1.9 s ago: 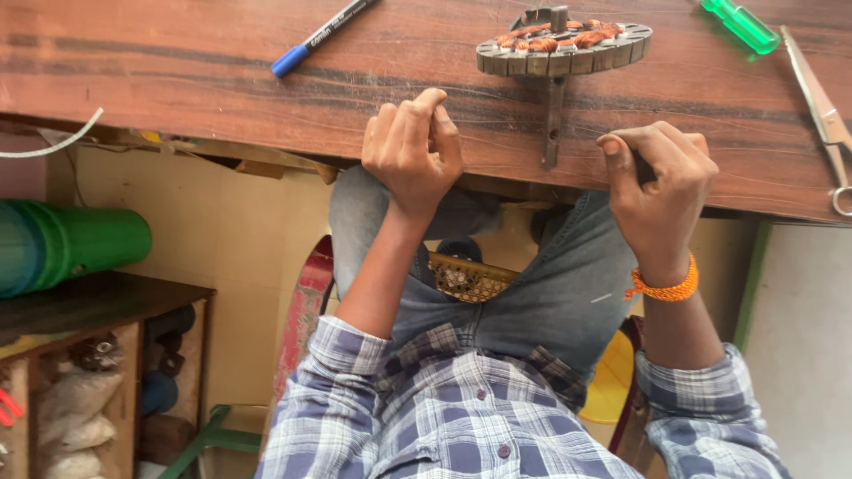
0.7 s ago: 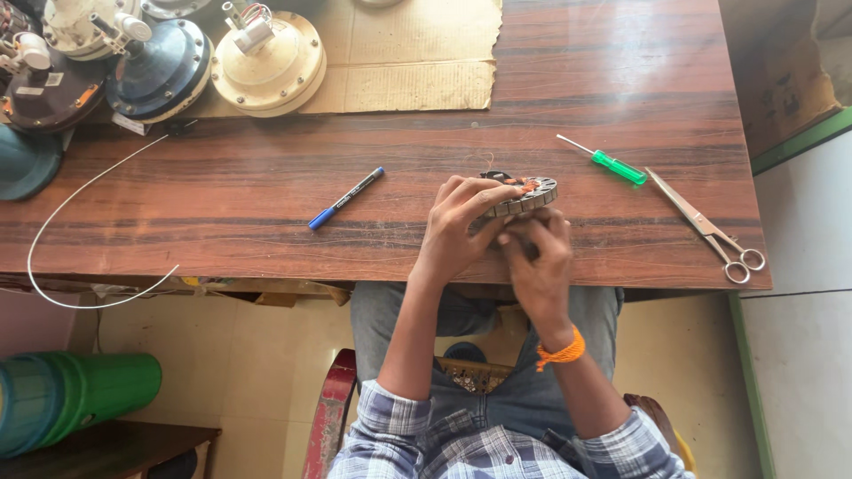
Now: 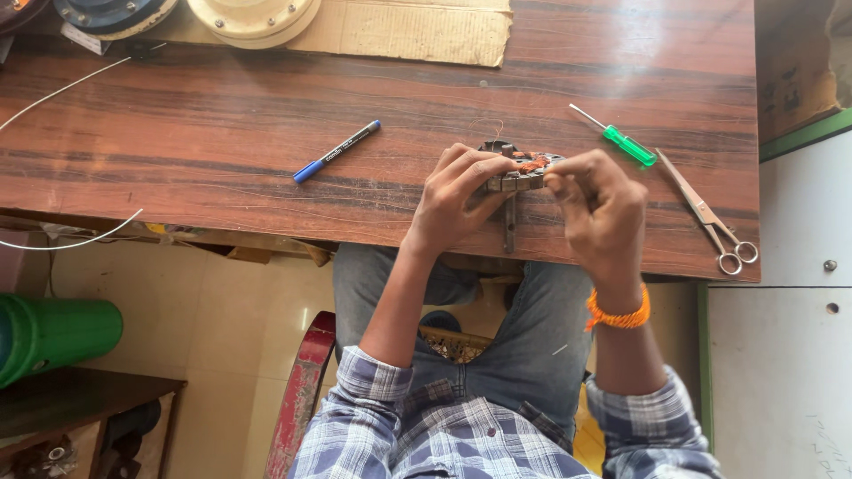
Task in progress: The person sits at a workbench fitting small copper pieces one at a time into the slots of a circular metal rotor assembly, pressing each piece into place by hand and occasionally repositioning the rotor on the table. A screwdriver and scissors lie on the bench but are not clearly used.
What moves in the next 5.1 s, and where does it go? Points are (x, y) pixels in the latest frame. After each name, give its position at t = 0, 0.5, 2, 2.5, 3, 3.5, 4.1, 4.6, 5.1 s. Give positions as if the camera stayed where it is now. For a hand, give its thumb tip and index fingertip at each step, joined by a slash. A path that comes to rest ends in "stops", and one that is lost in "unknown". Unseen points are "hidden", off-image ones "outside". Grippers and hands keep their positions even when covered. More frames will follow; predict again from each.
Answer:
round metal rotor with copper windings and shaft: (519, 173) (521, 167) (531, 165) (540, 168) (535, 167) (525, 169) (516, 175) stops
left hand: (508, 192)/(511, 160) (513, 183)/(502, 145) (519, 156)/(538, 149) (536, 192)/(540, 155) (527, 188)/(528, 151) (527, 143)/(532, 124) (506, 169)/(524, 158) (502, 167)/(522, 153) (501, 164)/(521, 153)
right hand: (550, 173)/(554, 175) (527, 104)/(528, 100) (528, 196)/(526, 189) (595, 206)/(592, 198) (561, 146)/(567, 145) (519, 124)/(529, 120) (513, 198)/(518, 191) (519, 204)/(519, 197) (520, 209)/(515, 204)

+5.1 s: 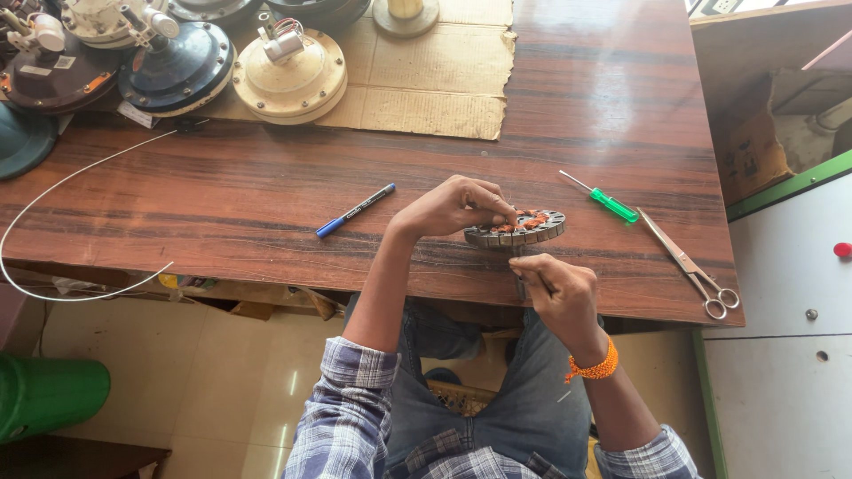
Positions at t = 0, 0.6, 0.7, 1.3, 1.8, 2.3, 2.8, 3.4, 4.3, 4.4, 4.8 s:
left hand: (502, 223)/(519, 214) (493, 223)/(519, 215) (493, 224)/(518, 216) (508, 234)/(523, 210) (524, 245)/(528, 220) (518, 250)/(523, 219) (523, 253)/(526, 222) (523, 252)/(525, 222) (524, 253)/(525, 223) (524, 252)/(525, 222) (531, 251)/(525, 218)
right hand: (521, 264)/(516, 259) (533, 266)/(533, 263) (528, 267)/(527, 263) (548, 292)/(538, 285) (581, 255)/(580, 248) (548, 208)/(550, 205) (562, 222)/(563, 220) (552, 192)/(557, 188) (597, 249)/(600, 243) (587, 236)/(591, 232) (554, 157)/(557, 154)

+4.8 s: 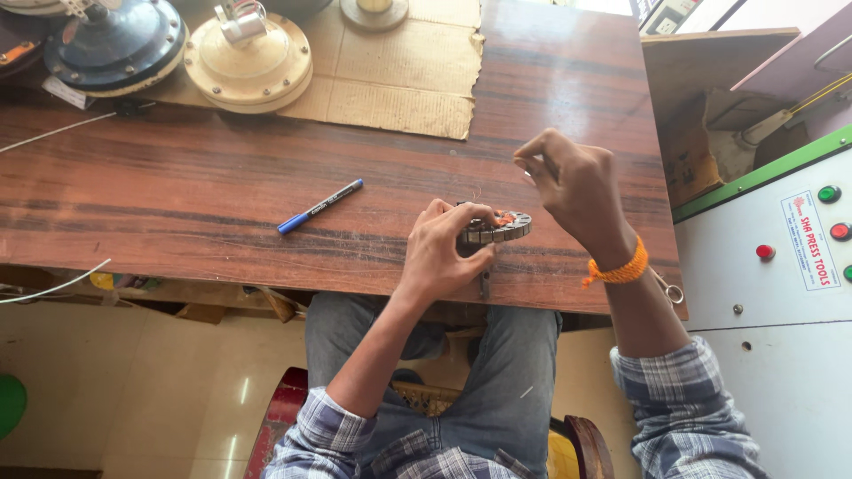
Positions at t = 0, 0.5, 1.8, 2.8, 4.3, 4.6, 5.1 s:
left hand: (497, 250)/(491, 218) (496, 210)/(506, 204) (481, 249)/(489, 218) (487, 219)/(495, 210) (489, 250)/(494, 218) stops
right hand: (519, 158)/(523, 155) (505, 157)/(510, 158) (548, 249)/(554, 246) (502, 174)/(502, 174) (514, 213)/(511, 207) (517, 233)/(520, 226) (523, 232)/(528, 226)

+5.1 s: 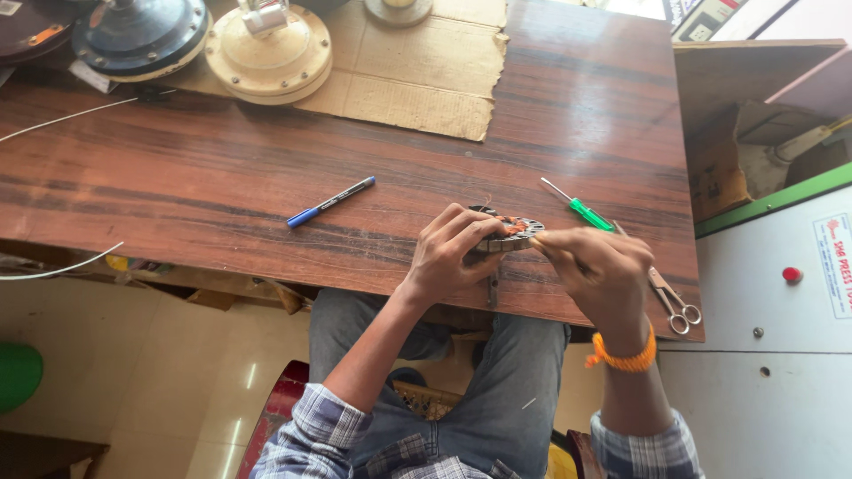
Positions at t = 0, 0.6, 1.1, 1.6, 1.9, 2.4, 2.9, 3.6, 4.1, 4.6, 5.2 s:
left hand: (501, 254)/(502, 226) (505, 226)/(499, 185) (492, 232)/(506, 224) (499, 241)/(511, 220) (504, 256)/(513, 225) (502, 256)/(507, 224) (511, 217)/(508, 194) (491, 227)/(505, 213) (502, 256)/(508, 225) stops
right hand: (537, 240)/(543, 235) (503, 178)/(504, 173) (514, 230)/(519, 224) (505, 278)/(504, 269) (574, 279)/(575, 272) (554, 218)/(558, 217) (506, 170)/(504, 169) (494, 273)/(491, 267) (545, 269)/(542, 261) (537, 242)/(531, 236) (532, 226)/(527, 223)

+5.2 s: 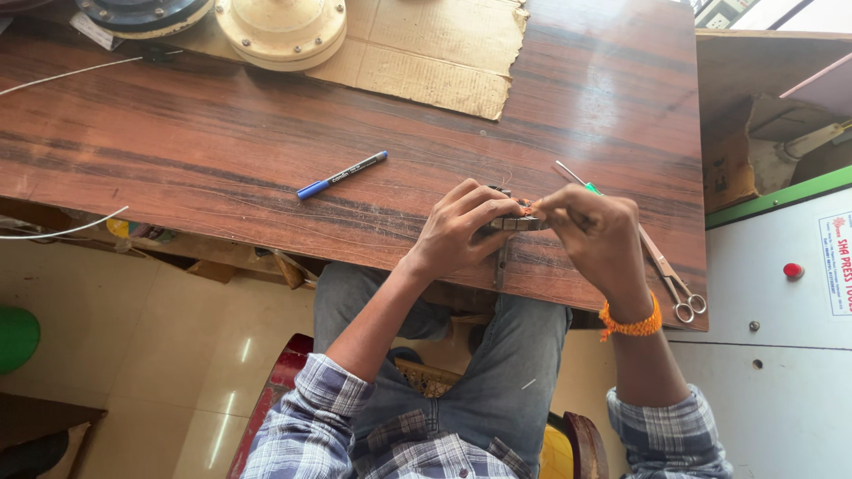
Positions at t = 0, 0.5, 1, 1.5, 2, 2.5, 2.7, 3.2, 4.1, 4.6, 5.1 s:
left hand: (511, 236)/(518, 206) (525, 194)/(525, 174) (506, 206)/(520, 200) (516, 239)/(526, 208) (512, 235)/(519, 203) (530, 198)/(533, 187) (514, 204)/(525, 195) (510, 238)/(525, 202) (511, 235)/(516, 199) stops
right hand: (544, 208)/(539, 205) (522, 175)/(523, 170) (506, 235)/(510, 229) (549, 264)/(543, 259) (545, 203)/(554, 204) (522, 180)/(531, 177) (519, 210)/(526, 205) (515, 262)/(513, 257) (550, 227)/(560, 227) (552, 217)/(563, 218) (562, 215)/(572, 215)

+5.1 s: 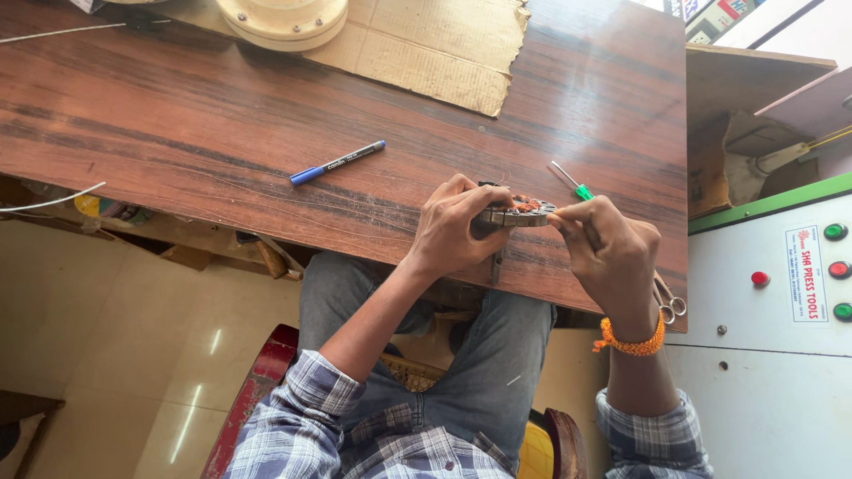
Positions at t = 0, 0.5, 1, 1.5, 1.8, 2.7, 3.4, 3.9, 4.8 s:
round metal rotor with copper windings and shaft: (513, 210) (520, 214) (496, 215) (504, 209) (503, 209) (508, 213) (513, 213) (512, 213) (497, 211)
left hand: (509, 231)/(509, 198) (522, 202)/(513, 187) (500, 205)/(517, 196) (498, 205)/(515, 197) (496, 205)/(511, 197) (501, 230)/(504, 202) (505, 232)/(507, 203) (512, 193)/(515, 172) (506, 203)/(522, 193)
right hand: (557, 215)/(566, 215) (525, 154)/(536, 155) (507, 217)/(514, 210) (519, 253)/(516, 249) (511, 265)/(509, 263) (577, 257)/(587, 257) (566, 218)/(582, 219) (526, 133)/(543, 141) (522, 215)/(529, 213)

